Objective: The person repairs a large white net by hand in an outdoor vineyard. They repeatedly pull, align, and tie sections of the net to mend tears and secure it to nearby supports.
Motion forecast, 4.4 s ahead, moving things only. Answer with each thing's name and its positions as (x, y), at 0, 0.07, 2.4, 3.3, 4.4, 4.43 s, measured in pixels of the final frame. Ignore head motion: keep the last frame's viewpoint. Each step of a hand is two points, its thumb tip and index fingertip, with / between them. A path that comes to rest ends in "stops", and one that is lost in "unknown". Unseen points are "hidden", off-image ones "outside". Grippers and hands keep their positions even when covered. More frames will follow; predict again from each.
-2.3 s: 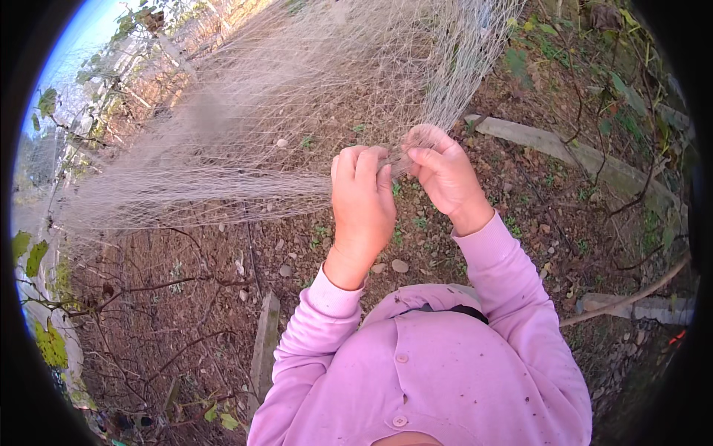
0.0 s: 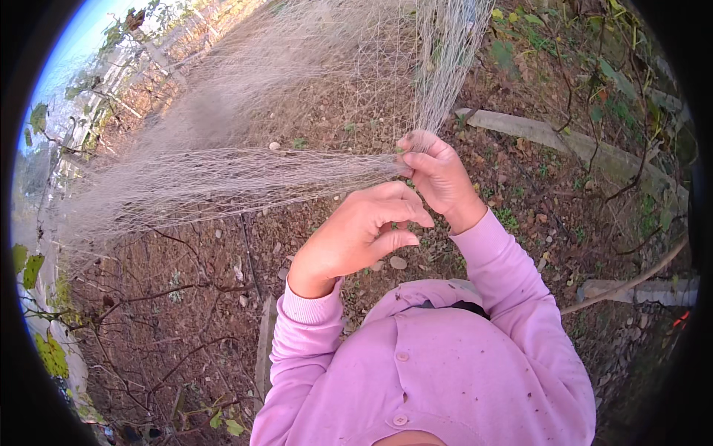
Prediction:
large white net: (301, 100) (301, 100) (294, 125) (273, 137) (286, 123) (285, 123)
left hand: (417, 234)/(422, 223) (415, 224)/(424, 210) (343, 168)/(348, 162) (355, 185)/(356, 184) (372, 167)/(365, 162) (372, 167)/(365, 162)
right hand: (405, 156)/(404, 144) (405, 154)/(403, 143) (404, 159)/(406, 142) (390, 173)/(390, 159) (397, 167)/(395, 155) (393, 166)/(391, 157)

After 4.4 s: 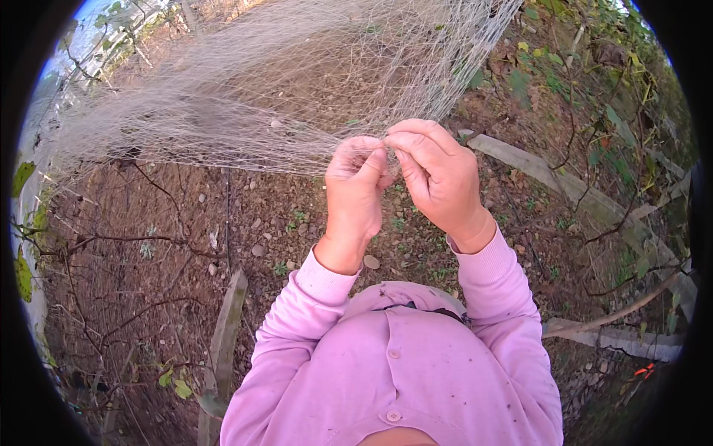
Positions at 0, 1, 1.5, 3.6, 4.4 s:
large white net: (312, 89) (312, 87) (311, 90) (297, 94) (304, 88)
left hand: (379, 149)/(375, 143) (379, 146)/(372, 141) (380, 149)/(373, 144) (362, 155)/(356, 146) (371, 158)/(365, 151)
right hand: (401, 151)/(402, 141) (406, 146)/(404, 133) (401, 151)/(401, 139) (385, 164)/(388, 153) (395, 159)/(397, 149)

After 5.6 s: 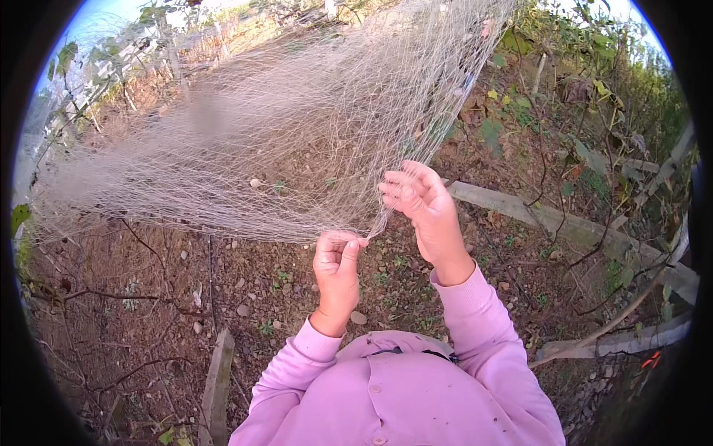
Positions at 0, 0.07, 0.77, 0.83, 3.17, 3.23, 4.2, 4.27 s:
large white net: (295, 139) (295, 138) (299, 130) (303, 135) (322, 108) (320, 108) (323, 118) (322, 115)
left hand: (356, 240)/(353, 240) (356, 241)/(353, 241) (436, 208)/(433, 171) (440, 188)/(438, 150) (433, 198)/(435, 193) (433, 196)/(435, 192) (405, 188)/(407, 185) (404, 187)/(405, 184)
right hand: (403, 188)/(404, 163) (403, 179)/(403, 156) (395, 203)/(391, 192) (393, 209)/(394, 198) (444, 79)/(449, 71) (445, 74)/(444, 66) (436, 102)/(424, 101) (433, 99)/(421, 100)

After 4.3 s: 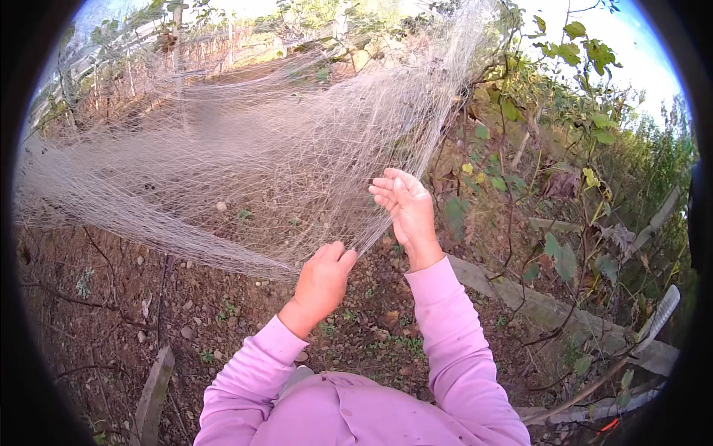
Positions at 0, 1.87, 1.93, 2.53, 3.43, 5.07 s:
large white net: (273, 173) (234, 81) (234, 82) outside (135, 71) (156, 105)
left hand: (345, 265)/(346, 262) (279, 130)/(280, 124) (277, 119)/(277, 113) (160, 30)/outside (147, 103)/(146, 96) (139, 155)/(141, 147)
right hand: (397, 173)/(384, 170) (350, 6)/(347, 15) (343, 4)/(339, 9) outside (340, 194)/(337, 194) (331, 272)/(329, 273)

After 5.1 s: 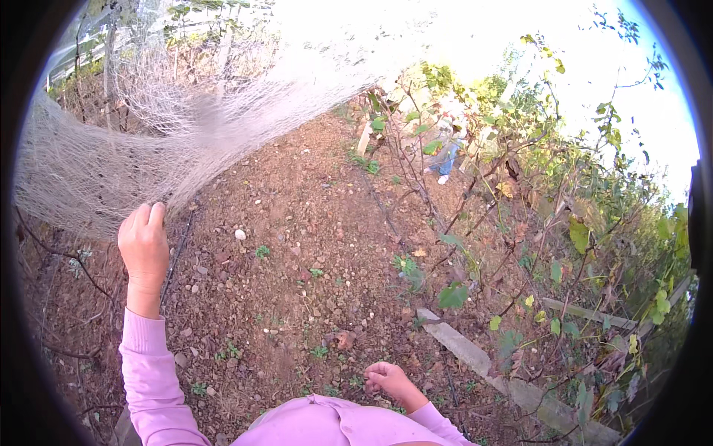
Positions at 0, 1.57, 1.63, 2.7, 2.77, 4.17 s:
large white net: (184, 151) (219, 156) (223, 154) (295, 162) (294, 162) (265, 177)
left hand: (154, 220)/(157, 211) (140, 266)/(142, 249) (140, 261)/(142, 243) (359, 183)/(357, 182) (353, 184)/(351, 183) (313, 188)/(313, 189)
right hand: (367, 374)/(363, 372) (346, 93)/(340, 90) (352, 103)/(348, 101) (384, 183)/(385, 175) (379, 183)/(379, 174) (389, 151)/(388, 147)

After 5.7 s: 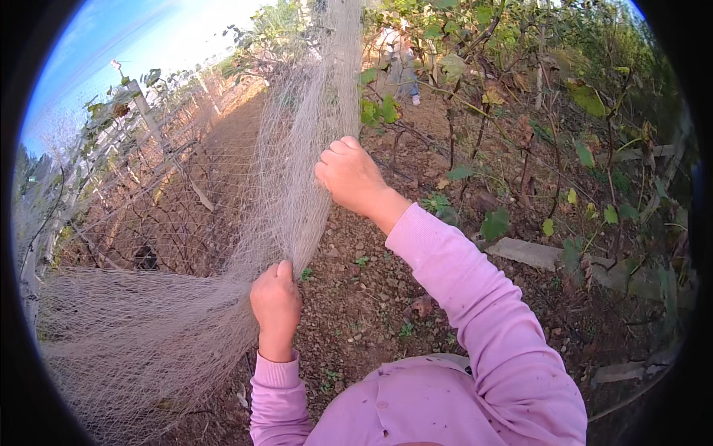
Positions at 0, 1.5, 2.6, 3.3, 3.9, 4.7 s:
large white net: (239, 284) (244, 319) (262, 317) (234, 322) (219, 350) (230, 351)
dry brown leaf: (120, 109) (120, 109) (120, 109) (120, 109) (133, 131) (147, 135)
left hand: (287, 278)/(287, 272) (285, 330)/(283, 317) (307, 335)/(307, 332) (323, 295)/(321, 293) (350, 318)/(346, 315) (355, 317)/(352, 314)
right hand: (323, 175)/(327, 179) (319, 228)/(324, 229) (350, 243)/(353, 244) (270, 181)/(248, 159) (153, 128)/(147, 107) (157, 154)/(149, 129)

